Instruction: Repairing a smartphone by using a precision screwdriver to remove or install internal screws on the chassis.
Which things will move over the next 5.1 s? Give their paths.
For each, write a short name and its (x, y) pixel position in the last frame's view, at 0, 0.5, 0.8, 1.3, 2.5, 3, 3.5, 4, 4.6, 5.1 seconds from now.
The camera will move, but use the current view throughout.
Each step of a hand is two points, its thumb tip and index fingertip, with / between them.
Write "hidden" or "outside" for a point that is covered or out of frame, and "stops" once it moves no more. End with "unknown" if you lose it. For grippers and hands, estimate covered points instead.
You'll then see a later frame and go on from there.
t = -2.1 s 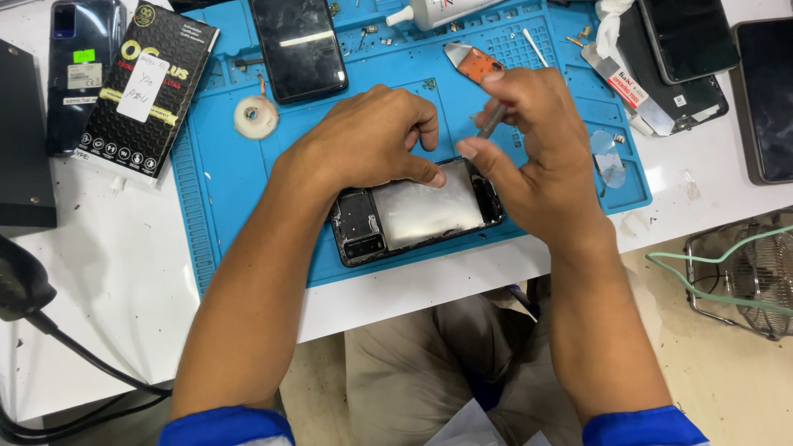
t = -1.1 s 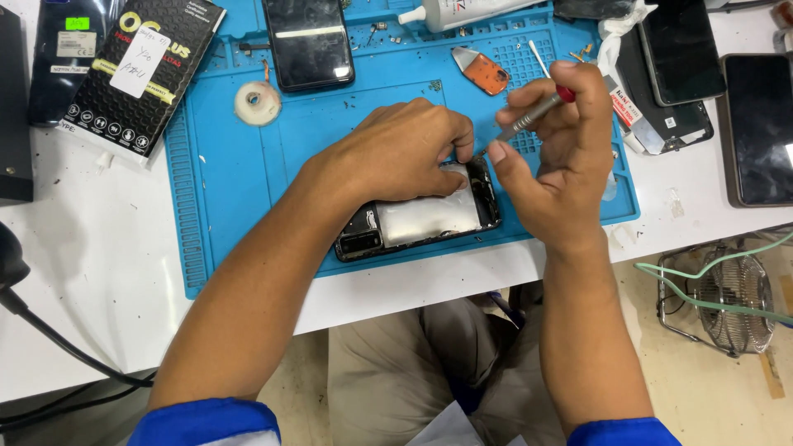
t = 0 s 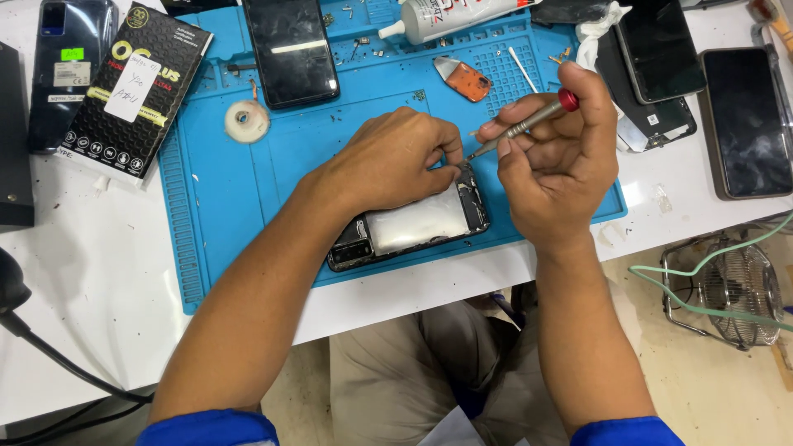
silver precision screwdriver with red cap: (520, 128) (508, 145) (507, 144) (487, 163) (498, 155) stops
left hand: (451, 176)/(452, 174) (406, 130)/(404, 149) (350, 114)/(345, 131) (324, 117)/(325, 118) (359, 76)/(340, 96) (448, 185)/(454, 179) (445, 186)/(455, 191) (443, 186)/(446, 196) (443, 184)/(460, 191) (443, 187)/(458, 194)
right hand: (507, 134)/(564, 72) (503, 147)/(541, 76) (504, 149)/(540, 77) (477, 168)/(487, 126) (490, 162)/(509, 112) (483, 166)/(509, 110) (478, 164)/(507, 114) (485, 171)/(501, 119) (490, 169)/(503, 126) (481, 183)/(511, 120)

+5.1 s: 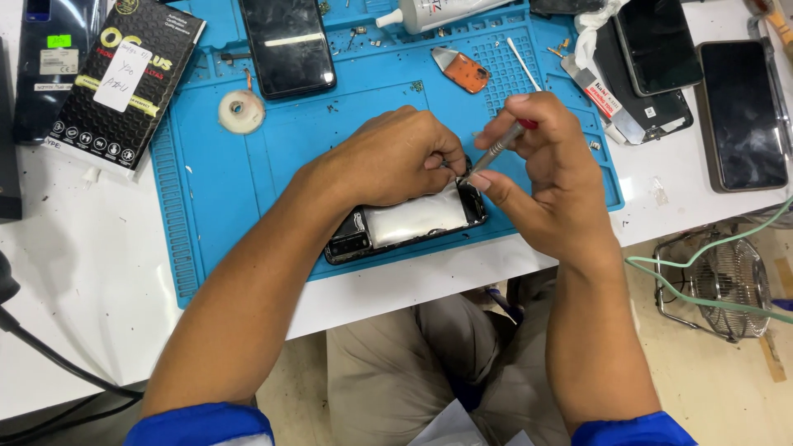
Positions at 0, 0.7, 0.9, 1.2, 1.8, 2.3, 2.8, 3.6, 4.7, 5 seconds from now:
silver precision screwdriver with red cap: (497, 149) (503, 147) (501, 145) (505, 143) (507, 147) (511, 144) (512, 139) (526, 142) (512, 170) (500, 184)
left hand: (442, 179)/(458, 186) (441, 178)/(455, 187) (444, 179)/(449, 192) (447, 186)/(448, 198) (450, 188)/(452, 197) (461, 187)/(445, 196) (454, 187)/(451, 199) (446, 188)/(434, 195) (411, 138)/(402, 147) (411, 132)/(402, 143)
right hand: (482, 174)/(513, 110) (490, 156)/(524, 96) (483, 165)/(522, 96) (485, 167)/(519, 100) (494, 160)/(521, 105) (488, 163)/(527, 95) (494, 157)/(539, 88) (510, 155)/(572, 81) (497, 180)/(529, 108) (483, 194)/(499, 144)

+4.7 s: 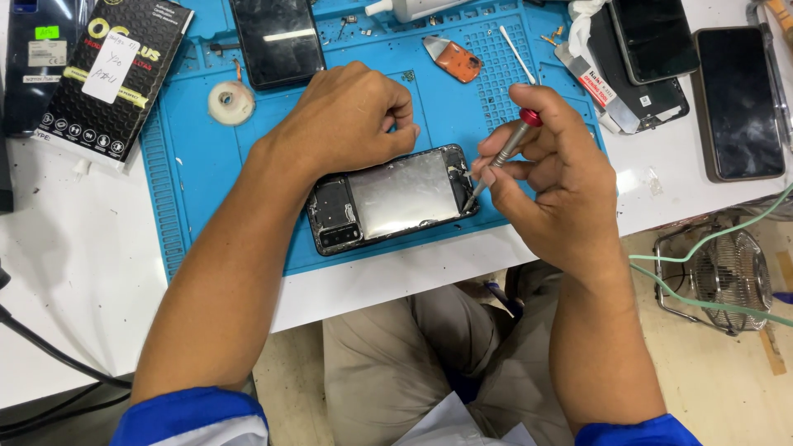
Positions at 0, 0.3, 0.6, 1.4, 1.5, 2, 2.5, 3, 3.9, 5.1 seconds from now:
silver precision screwdriver with red cap: (499, 160) (487, 173) (477, 187) (503, 186) (504, 187) (505, 195) (500, 207) (490, 198) (482, 190) (506, 189)
left hand: (401, 129)/(392, 139) (401, 123)/(392, 135) (362, 72)/(348, 92) (367, 123)/(364, 106) (405, 169)/(398, 127) (425, 232)/(434, 159) (427, 233)/(434, 158) (430, 231)/(435, 159) (436, 226)/(428, 150) (437, 228)/(431, 154)
right hand: (486, 170)/(516, 96) (472, 185)/(486, 133) (463, 195)/(476, 157) (482, 196)/(525, 153) (483, 193)/(525, 154) (476, 204)/(534, 168) (481, 209)/(526, 188) (472, 201)/(500, 179) (465, 195)/(492, 169) (491, 209)/(534, 159)

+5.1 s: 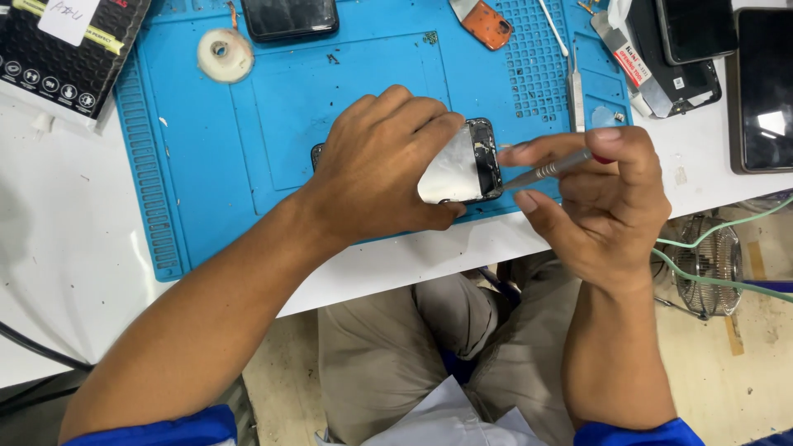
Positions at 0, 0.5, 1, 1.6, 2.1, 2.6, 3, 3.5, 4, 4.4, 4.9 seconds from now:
silver precision screwdriver with red cap: (548, 170) (548, 167) (564, 164) (584, 154) (575, 162) (564, 168) (569, 162) (569, 164) (565, 170) (558, 176) (558, 175)
left hand: (454, 209)/(455, 126) (457, 209)/(471, 146) (471, 202)/(480, 192) (474, 195)/(485, 194) (467, 194)/(463, 199) (479, 194)/(469, 189) (436, 129)/(437, 126) (325, 48)/(331, 36) (311, 39)/(323, 26) (322, 39)/(337, 17) (411, 86)/(400, 53)
right hand: (524, 191)/(592, 136) (528, 179)/(589, 134) (540, 182)/(608, 121) (559, 173)/(648, 104) (555, 178)/(630, 116) (544, 175)/(612, 126) (545, 173)/(626, 116) (547, 167)/(636, 114) (534, 173)/(609, 136) (533, 184)/(596, 142) (525, 180)/(597, 145)

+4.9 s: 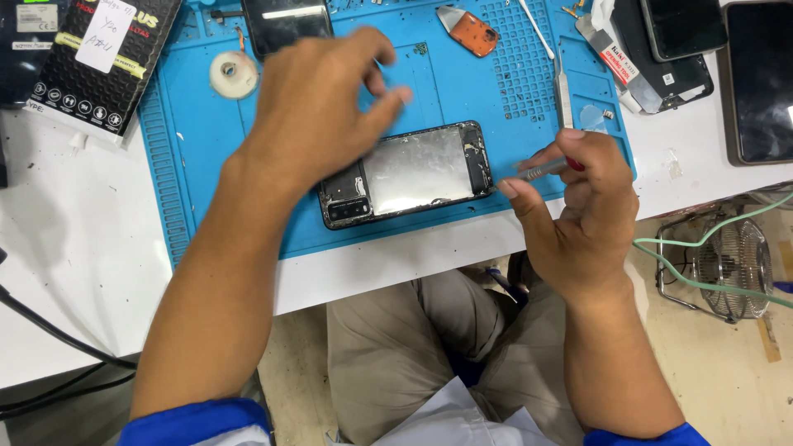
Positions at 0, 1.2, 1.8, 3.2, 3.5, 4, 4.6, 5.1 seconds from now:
silver precision screwdriver with red cap: (537, 172) (549, 162) (553, 158) (543, 148) (549, 144) (573, 141) (572, 141) (711, 136)
left hand: (399, 95)/(387, 66) (459, 209)/(463, 130) (459, 209)/(461, 131) (456, 208)/(460, 135) (486, 193)/(492, 180) (426, 120)/(422, 128) (328, 48)/(328, 56) (409, 232)/(415, 134)
right hand: (508, 179)/(568, 142) (525, 170)/(586, 123) (537, 167)/(601, 115) (537, 141)/(593, 89) (545, 149)/(609, 85) (563, 146)/(658, 101) (564, 143)/(656, 97) (695, 132)/outside

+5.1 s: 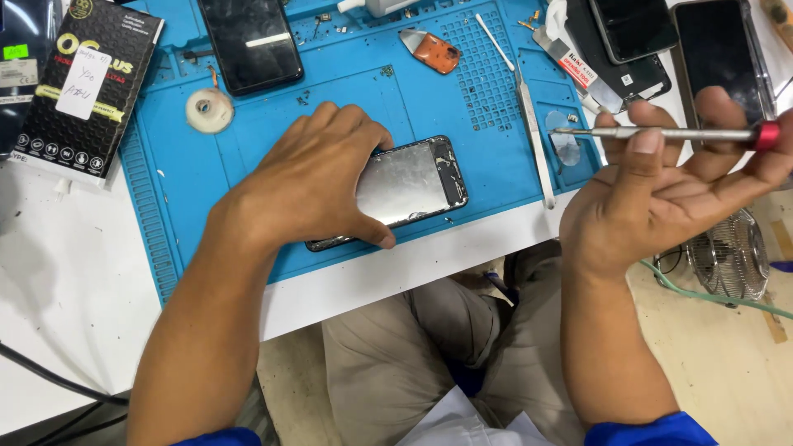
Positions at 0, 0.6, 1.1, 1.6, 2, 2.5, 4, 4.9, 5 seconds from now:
silver precision screwdriver with red cap: (667, 134) (625, 138) (503, 165) (472, 173) (490, 161) (494, 150) (490, 167) (439, 192) (428, 195)
opened smartphone with exposed silver plate: (379, 193) (433, 171) stops
small black camera lens cover: (330, 231) (330, 231) (330, 231) (330, 231) (391, 211) (397, 210) (159, 138) stops
left hand: (391, 247)/(389, 152) (442, 214)/(431, 125) (392, 206)/(383, 138) (365, 237)/(384, 152) (392, 236)/(393, 191) (399, 224)/(394, 204) (357, 204)/(349, 157) (356, 214)/(353, 165) (357, 215)/(353, 166)
right hand: (649, 131)/(776, 128) (610, 141)/(735, 124) (479, 179)/(553, 120) (460, 179)/(525, 124) (480, 162)/(549, 111) (484, 152)/(550, 98) (483, 166)/(557, 118) (434, 198)/(465, 158) (421, 198)/(444, 164)

